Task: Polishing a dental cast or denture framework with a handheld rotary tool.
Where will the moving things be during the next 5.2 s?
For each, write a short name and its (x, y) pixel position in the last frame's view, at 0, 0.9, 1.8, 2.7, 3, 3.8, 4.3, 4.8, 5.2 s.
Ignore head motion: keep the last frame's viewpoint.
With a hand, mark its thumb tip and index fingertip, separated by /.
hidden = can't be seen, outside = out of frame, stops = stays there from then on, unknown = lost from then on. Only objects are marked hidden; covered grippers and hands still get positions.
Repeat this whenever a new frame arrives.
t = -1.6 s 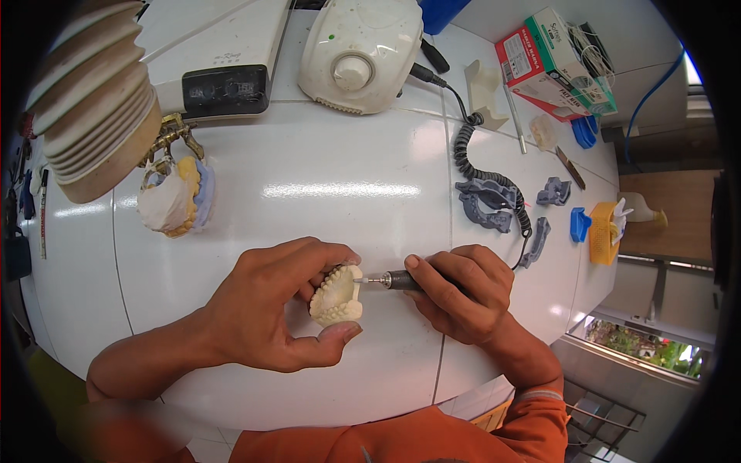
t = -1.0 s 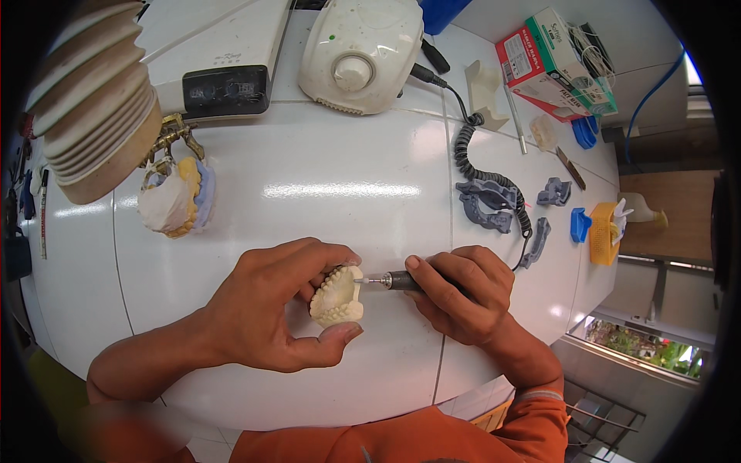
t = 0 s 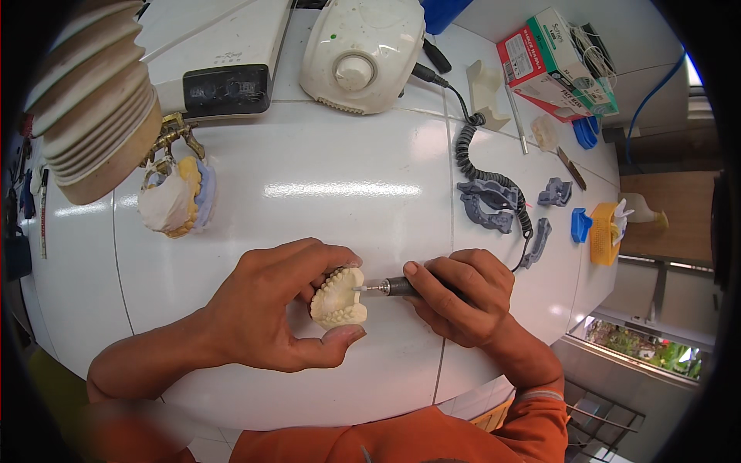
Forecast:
cream dental cast: (339, 297) (318, 246) (301, 221) (335, 260) (344, 266) stops
black rotary handpiece: (405, 286) (401, 220) (403, 209) (409, 260) (409, 255) stops
left hand: (340, 339)/(355, 265) (316, 287)/(329, 213) (295, 254)/(310, 192) (329, 297)/(359, 218) (343, 308)/(366, 222) (333, 300)/(359, 230) (331, 302)/(359, 234) (331, 302)/(358, 234) (318, 301)/(361, 232)
right hand: (414, 282)/(411, 263) (408, 235)/(416, 215) (406, 224)/(418, 217) (409, 269)/(418, 248) (410, 264)/(418, 241) unknown

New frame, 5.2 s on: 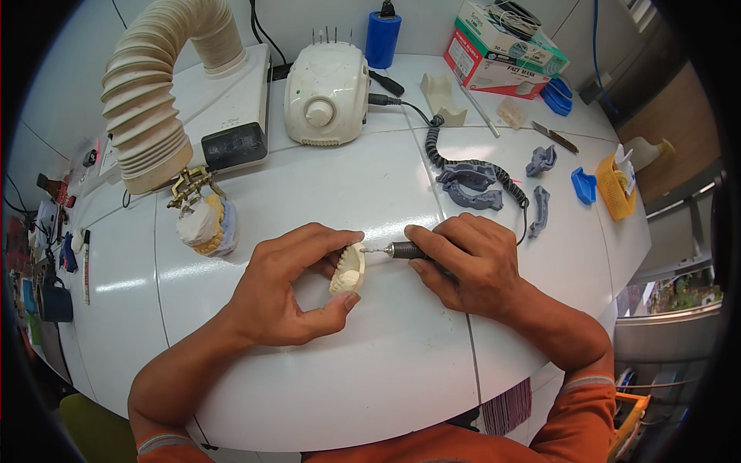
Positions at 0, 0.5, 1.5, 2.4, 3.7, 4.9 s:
left hand: (334, 305)/(360, 237) (333, 303)/(361, 237) (334, 303)/(361, 239) (349, 303)/(359, 238) (343, 305)/(362, 240) (336, 303)/(360, 238)

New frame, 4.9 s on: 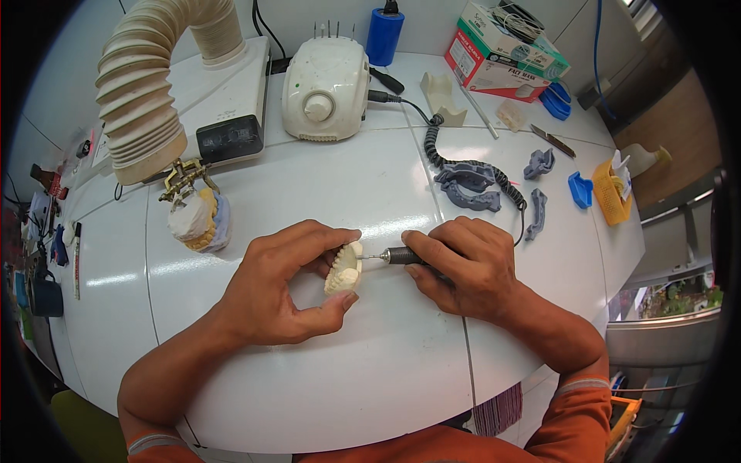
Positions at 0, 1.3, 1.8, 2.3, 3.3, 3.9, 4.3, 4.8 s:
left hand: (330, 303)/(356, 237) (329, 302)/(355, 239) (328, 302)/(356, 240) (334, 305)/(358, 240) (351, 310)/(360, 244) (346, 312)/(362, 244) (352, 314)/(362, 246) (353, 315)/(362, 247)

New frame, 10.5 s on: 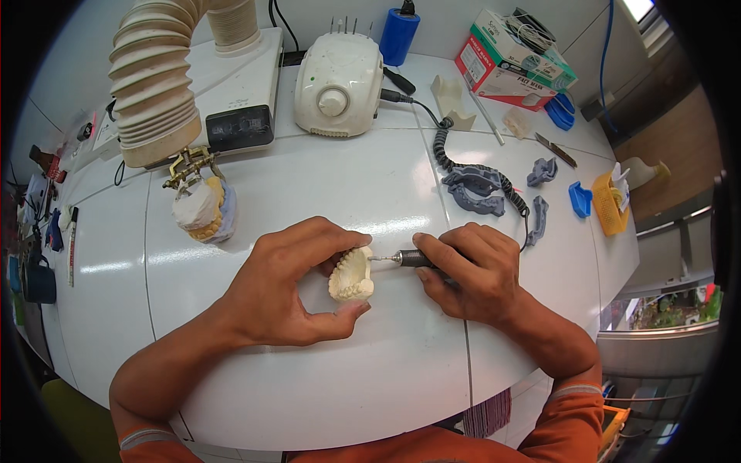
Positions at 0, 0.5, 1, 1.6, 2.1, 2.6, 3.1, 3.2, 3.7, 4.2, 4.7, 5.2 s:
cream dental cast: (351, 274) (348, 274) (350, 272) (351, 275) (347, 255) stops
black rotary handpiece: (413, 263) (413, 264) (415, 256) (418, 247) (417, 223) (420, 231) (412, 262) stops
left hand: (347, 310)/(366, 245) (339, 311)/(364, 244) (337, 309)/(364, 243) (346, 310)/(366, 241) (349, 292)/(363, 219) (351, 282)/(344, 217) (357, 286)/(333, 219) (353, 287)/(334, 219) (353, 289)/(337, 220) stops

